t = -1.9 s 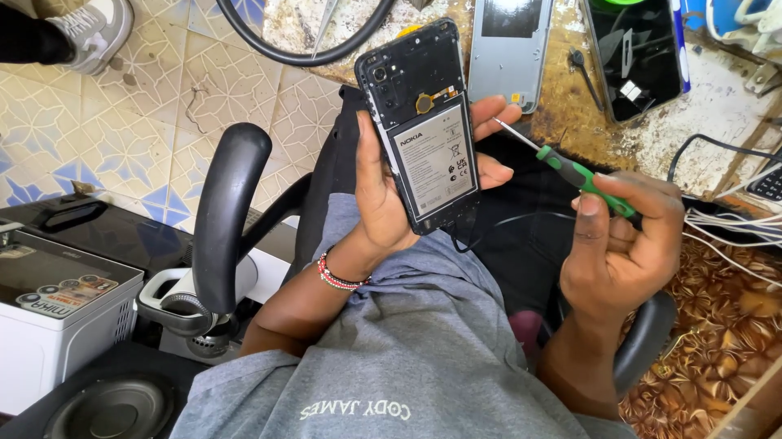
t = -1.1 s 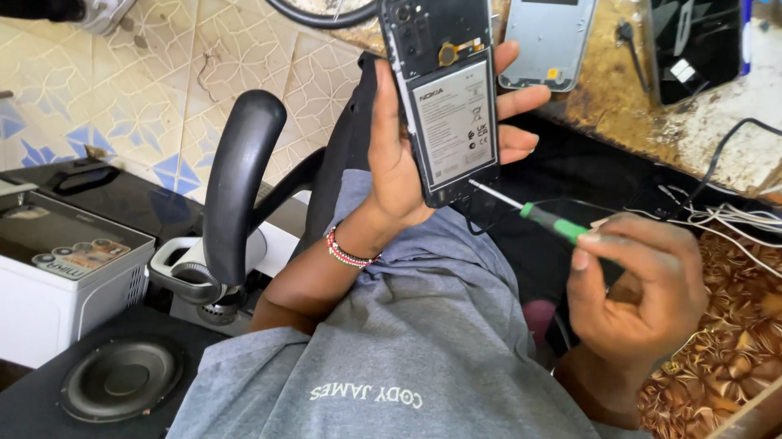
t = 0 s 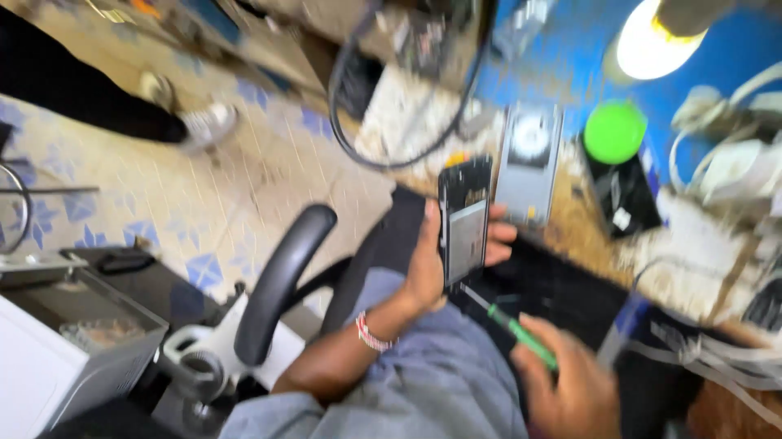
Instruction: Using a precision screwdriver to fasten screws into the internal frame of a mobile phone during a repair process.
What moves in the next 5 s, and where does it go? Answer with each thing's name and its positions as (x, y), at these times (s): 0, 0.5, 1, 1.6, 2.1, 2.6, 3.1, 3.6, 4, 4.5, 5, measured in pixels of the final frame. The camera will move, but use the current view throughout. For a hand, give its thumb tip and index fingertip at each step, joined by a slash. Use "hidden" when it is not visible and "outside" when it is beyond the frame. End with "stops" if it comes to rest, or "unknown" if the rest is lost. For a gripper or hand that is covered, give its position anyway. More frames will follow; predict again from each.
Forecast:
Nokia phone with exposed battery: (464, 222) (462, 226) (472, 228) (457, 217) (444, 208) (456, 214) (460, 224) (462, 226) (470, 233) (459, 216) (460, 220)
green and black precision screwdriver: (513, 327) (502, 326) (515, 337) (506, 334) (555, 233) (560, 261) (572, 286) (572, 291) (571, 292) (500, 341) (496, 339)
left hand: (430, 206)/(503, 212) (423, 207)/(504, 212) (435, 207)/(514, 218) (417, 201)/(499, 212) (408, 190)/(489, 198) (415, 197)/(505, 202) (413, 203)/(519, 221) (417, 207)/(520, 224) (420, 216)/(523, 225) (413, 201)/(501, 199) (421, 206)/(493, 196)
right hand: (522, 350)/(527, 320) (536, 338)/(537, 365) (531, 347)/(534, 337) (516, 347)/(522, 332) (562, 245)/(568, 236) (569, 273)/(576, 266) (580, 299)/(590, 292) (582, 305)/(587, 295) (579, 306)/(586, 300) (518, 353)/(517, 352) (508, 349)/(511, 353)

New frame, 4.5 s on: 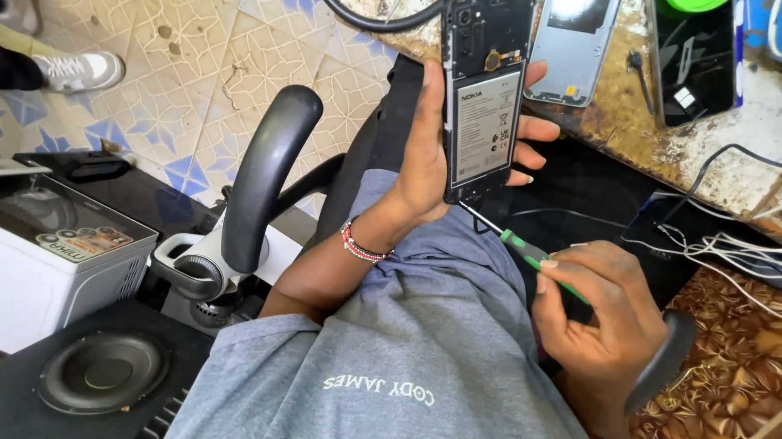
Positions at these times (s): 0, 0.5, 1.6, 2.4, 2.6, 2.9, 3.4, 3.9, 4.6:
Nokia phone with exposed battery: (485, 95) (487, 100) (488, 104) (488, 109) (488, 103) (480, 96) (470, 91) stops
green and black precision screwdriver: (528, 251) (522, 249) (507, 248) (506, 249) (507, 247) (500, 243) (499, 238) (499, 235) (588, 119)
left hand: (427, 70)/(542, 70) (437, 78)/(531, 67) (437, 86)/(533, 75) (438, 87)/(532, 80) (439, 84)/(535, 78) (434, 78)/(528, 75) (422, 69)/(518, 64) (424, 71)/(519, 72) (429, 72)/(528, 81)
right hand: (547, 264)/(548, 263) (536, 261)/(540, 265) (548, 268)/(540, 292) (548, 265)/(534, 278) (521, 269)/(529, 261) (514, 269)/(526, 254) (503, 256)/(525, 246) (504, 252)/(520, 243) (589, 126)/(604, 124)

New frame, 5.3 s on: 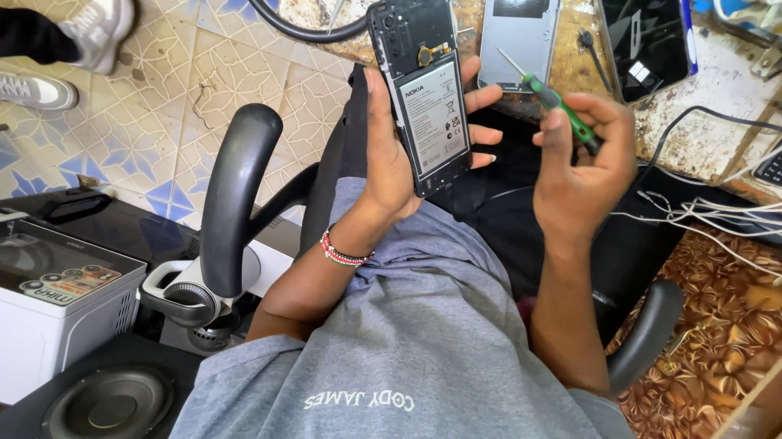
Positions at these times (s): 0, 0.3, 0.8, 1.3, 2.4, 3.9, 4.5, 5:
Nokia phone with exposed battery: (423, 95) (425, 101) (425, 104) (439, 112) (444, 110) (457, 110) (456, 110) (444, 102)
green and black precision screwdriver: (550, 100) (556, 136) (565, 155) (579, 169) (494, 242) (488, 238) (495, 238) (593, 54)
left hand: (369, 79)/(478, 64) (360, 80)/(492, 66) (362, 83)/(501, 80) (374, 95)/(508, 83) (392, 97)/(491, 68) (408, 99)/(504, 107) (409, 95)/(506, 106) (392, 85)/(500, 92)
right hand: (557, 108)/(569, 102) (567, 151)/(582, 148) (575, 171)/(592, 165) (590, 186)/(605, 180) (501, 274)/(526, 235) (519, 259)/(515, 260) (514, 257)/(515, 249) (611, 69)/(608, 60)

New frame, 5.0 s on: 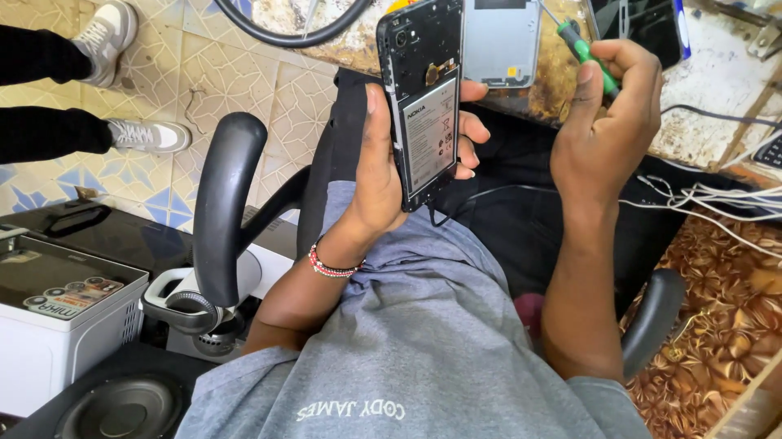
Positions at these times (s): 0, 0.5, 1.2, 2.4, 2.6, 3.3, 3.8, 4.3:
Nokia phone with exposed battery: (425, 105) (400, 102) (409, 118) (414, 116) (412, 117) (411, 115) (408, 115) (420, 116)
green and black precision screwdriver: (579, 46) (558, 124) (578, 176) (510, 249) (505, 249) (501, 240) (491, 244) (488, 251)
left hand: (369, 92)/(483, 91) (333, 81)/(473, 65) (332, 100)/(497, 95) (333, 97)/(474, 68) (332, 96)/(471, 65) (338, 109)/(459, 58) (336, 107)/(456, 60) (349, 106)/(467, 65)
right hand: (598, 61)/(595, 51) (583, 142)/(592, 133) (604, 208)/(608, 193) (538, 268)/(523, 271) (536, 271)/(522, 272) (510, 259)/(532, 248) (499, 261)/(519, 250) (490, 270)/(517, 256)

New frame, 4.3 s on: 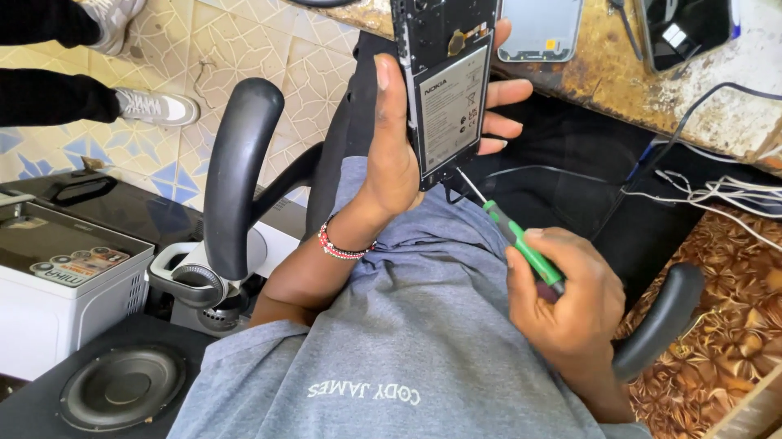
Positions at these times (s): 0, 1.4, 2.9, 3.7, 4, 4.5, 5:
Nokia phone with exposed battery: (447, 83) (439, 68) (434, 70) (440, 83) (445, 87) (456, 89) (451, 88)
green and black precision screwdriver: (510, 230) (616, 56) (600, 93) (603, 147) (597, 149) stops
left hand: (375, 67)/(498, 31) (382, 47)/(494, 29) (372, 48)/(505, 40) (365, 57)/(532, 68) (372, 62)/(532, 68) (382, 68)/(534, 73) (377, 64)/(537, 72)
right hand: (510, 251)/(541, 236) (629, 73)/(624, 64) (611, 109)/(612, 112) (623, 163)/(629, 163) (612, 169)/(617, 174) (612, 172)/(626, 169) (617, 176)/(632, 169)

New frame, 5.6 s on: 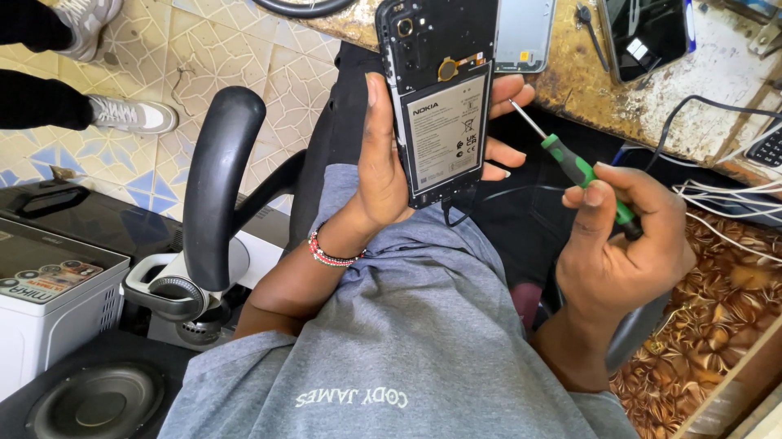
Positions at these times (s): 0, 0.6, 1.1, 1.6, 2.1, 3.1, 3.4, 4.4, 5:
Nokia phone with exposed battery: (439, 100) (424, 92) (433, 102) (429, 104) (434, 104) (423, 92) (421, 90) (430, 89) (423, 86)
green and black precision screwdriver: (574, 167) (550, 224) (545, 215) (532, 211) (531, 210) (521, 204) (518, 203) (590, 57) (580, 91)
left hand: (368, 80)/(516, 82) (347, 66)/(488, 47) (359, 82)/(490, 49) (360, 108)/(488, 63) (367, 111)/(487, 64) (357, 98)/(477, 52) (356, 97)/(472, 51) (371, 84)/(483, 56) (357, 62)/(486, 53)
right hand: (601, 183)/(608, 172) (570, 237)/(585, 232) (565, 224)/(577, 222) (543, 232)/(548, 210) (539, 228)/(560, 201) (545, 214)/(544, 227) (527, 218)/(545, 216) (600, 80)/(602, 60) (592, 106)/(599, 95)

